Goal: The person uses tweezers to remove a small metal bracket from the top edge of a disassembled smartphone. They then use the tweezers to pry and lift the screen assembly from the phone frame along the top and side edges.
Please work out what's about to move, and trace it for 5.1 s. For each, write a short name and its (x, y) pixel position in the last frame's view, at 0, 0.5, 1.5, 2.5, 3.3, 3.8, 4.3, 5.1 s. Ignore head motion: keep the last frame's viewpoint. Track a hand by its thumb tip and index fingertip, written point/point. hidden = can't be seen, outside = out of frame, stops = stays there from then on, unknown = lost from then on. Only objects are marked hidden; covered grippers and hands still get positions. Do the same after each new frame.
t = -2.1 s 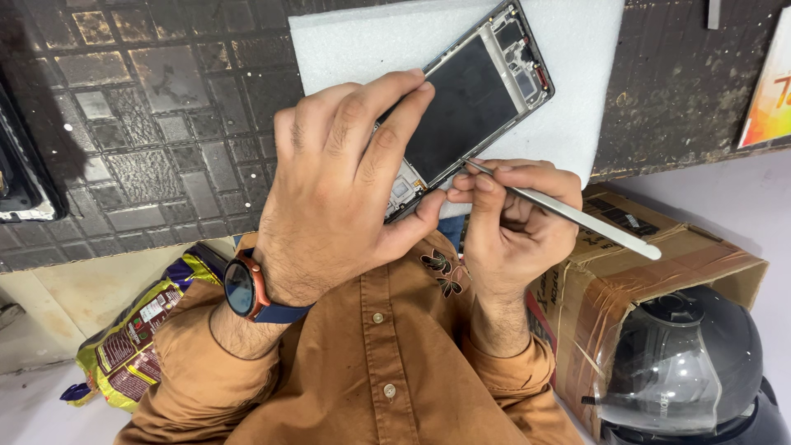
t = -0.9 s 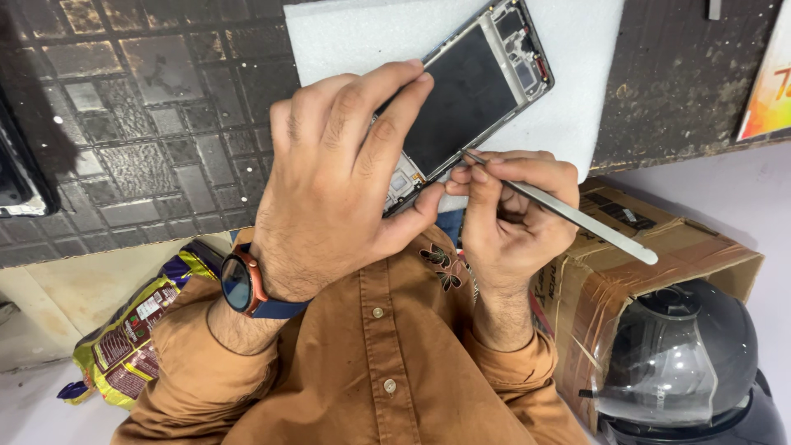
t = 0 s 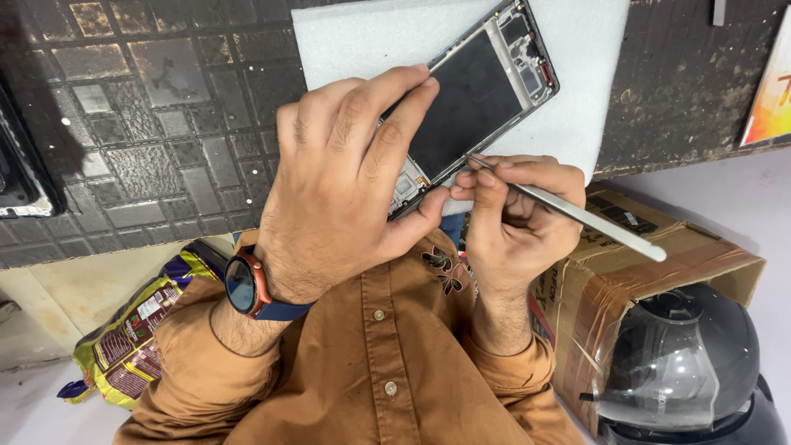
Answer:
disassembled smartphone frame: (455, 110) (455, 111) (458, 109) (460, 108) (458, 109) (460, 110) (458, 110) (439, 118)
metal tweezers: (567, 208) (573, 201) (576, 200) (577, 204) (577, 201) (575, 204) (577, 200) (296, 371)
left hand: (438, 190)/(425, 81) (440, 192)/(423, 83) (443, 193)/(425, 85) (439, 195)/(427, 83) (440, 194)/(424, 83) (440, 192)/(427, 83) (442, 195)/(425, 85) (442, 199)/(400, 91)
right hand: (490, 166)/(511, 163) (495, 167)/(517, 167) (496, 165)/(518, 165) (496, 165)/(518, 163) (497, 167)/(519, 164) (494, 167)/(518, 165) (500, 169)/(522, 171) (297, 306)/(255, 327)

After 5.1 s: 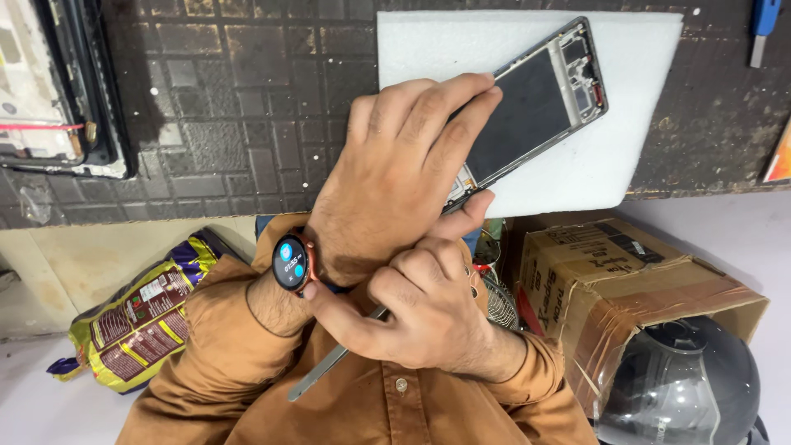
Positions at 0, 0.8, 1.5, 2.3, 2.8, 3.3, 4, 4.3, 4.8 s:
metal tweezers: (345, 347) (314, 335) (309, 330) (322, 355) (573, 128) (572, 127) (574, 125) (577, 136) (611, 146)
left hand: (496, 198)/(478, 94) (493, 197)/(483, 88) (491, 197)/(482, 91) (487, 204)/(486, 86) (481, 209)/(494, 93) (480, 205)/(496, 94) (482, 202)/(495, 91) (485, 203)/(489, 92) (485, 195)/(490, 89)
right hand: (346, 287)/(312, 300) (321, 290)/(279, 285) (320, 291)/(279, 285) (328, 301)/(289, 301) (518, 197)/(548, 76) (506, 196)/(538, 85) (510, 198)/(537, 86) (534, 192)/(548, 93) (581, 187)/(581, 92)

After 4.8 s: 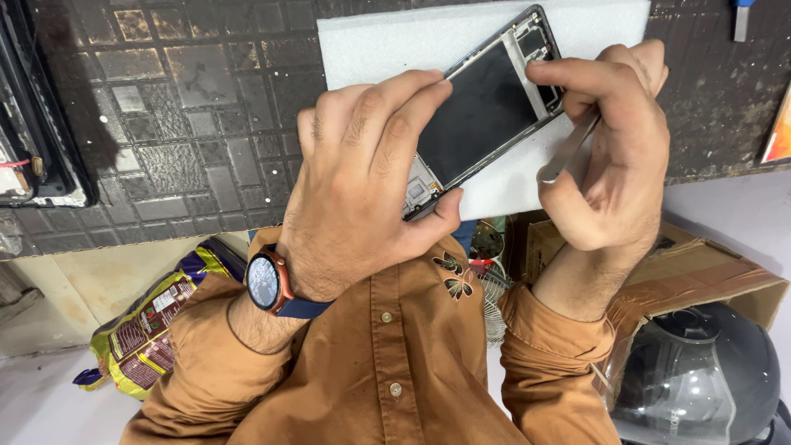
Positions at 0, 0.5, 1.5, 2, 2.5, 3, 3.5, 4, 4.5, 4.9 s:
disassembled smartphone frame: (466, 115) (468, 116) (490, 162) (453, 105) (425, 104) (420, 104) (424, 127) (512, 128) (501, 134) (501, 132)
metal tweezers: (581, 133) (596, 138) (610, 185) (641, 154) (577, 190) (562, 208) (557, 234) (526, 237) (519, 235) (518, 233)
left hand: (454, 193)/(440, 83) (444, 208)/(437, 86) (430, 187)/(410, 81) (392, 142)/(362, 105) (362, 125)/(338, 79) (358, 122)/(330, 73) (364, 125)/(338, 78) (436, 228)/(361, 26) (447, 192)/(429, 44) (444, 191)/(430, 48)
right hand: (554, 178)/(545, 78) (541, 164)/(550, 73) (541, 147)/(593, 117) (561, 133)/(570, 136) (471, 149)/(520, 99) (469, 149)/(520, 106) (472, 167)/(516, 155) (512, 171)/(533, 169) (476, 197)/(502, 179) (475, 195)/(497, 179)

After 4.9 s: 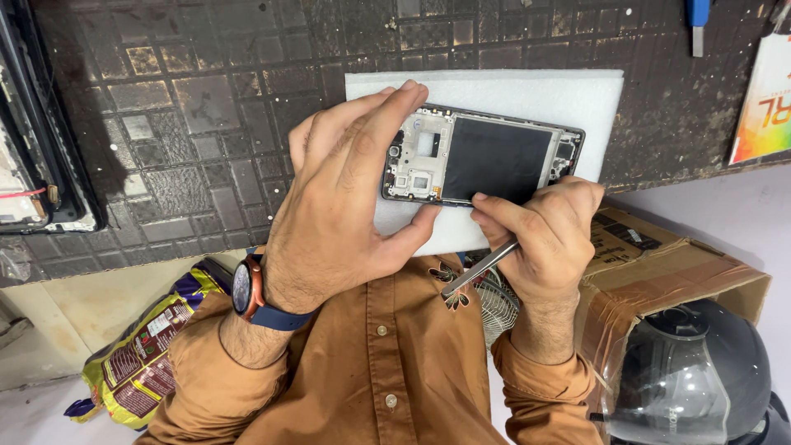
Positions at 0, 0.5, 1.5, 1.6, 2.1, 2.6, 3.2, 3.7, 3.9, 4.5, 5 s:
disassembled smartphone frame: (482, 158) (484, 158) (479, 157) (480, 157) (475, 143) (471, 134) (474, 122) (473, 129) (469, 134) (464, 115) (463, 118)
metal tweezers: (504, 250) (504, 245) (501, 244) (503, 244) (499, 228) (498, 217) (491, 210) (495, 210) (494, 214) (579, 179) (542, 100)
left hand: (432, 214)/(412, 89) (434, 210)/(410, 93) (428, 211)/(400, 78) (429, 212)/(396, 82) (413, 206)/(389, 81) (409, 199)/(385, 85) (416, 205)/(395, 94) (422, 202)/(398, 88) (421, 206)/(391, 80) (421, 192)/(359, 63) (365, 186)/(335, 72)
right hand: (462, 215)/(481, 200) (465, 212)/(482, 195) (462, 212)/(480, 195) (465, 211)/(481, 194) (463, 199)/(483, 180) (460, 189)/(478, 173) (463, 179)/(478, 167) (463, 182)/(477, 170) (460, 190)/(479, 175) (531, 167)/(553, 136) (476, 165)/(560, 38)

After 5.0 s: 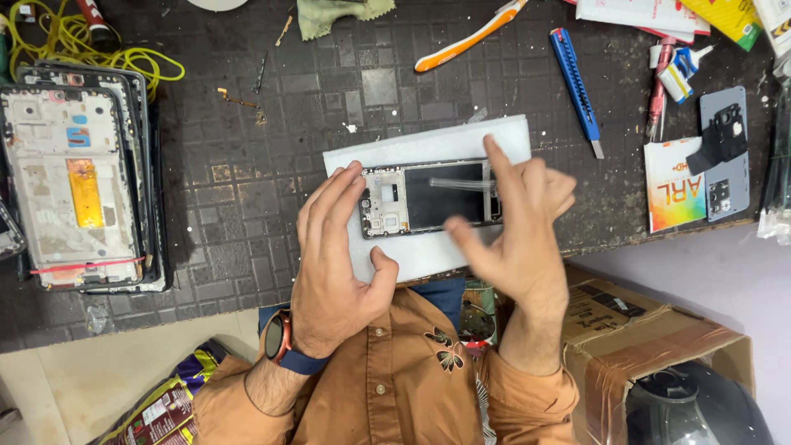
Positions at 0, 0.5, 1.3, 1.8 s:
disassembled smartphone frame: (433, 198) (434, 196) (509, 117) (448, 229)
metal tweezers: (484, 185) (504, 150) (654, 123) (546, 161)
right hand: (448, 231)/(487, 149) (487, 160)/(497, 149) (600, 136)/(594, 135) (521, 197)/(509, 194)

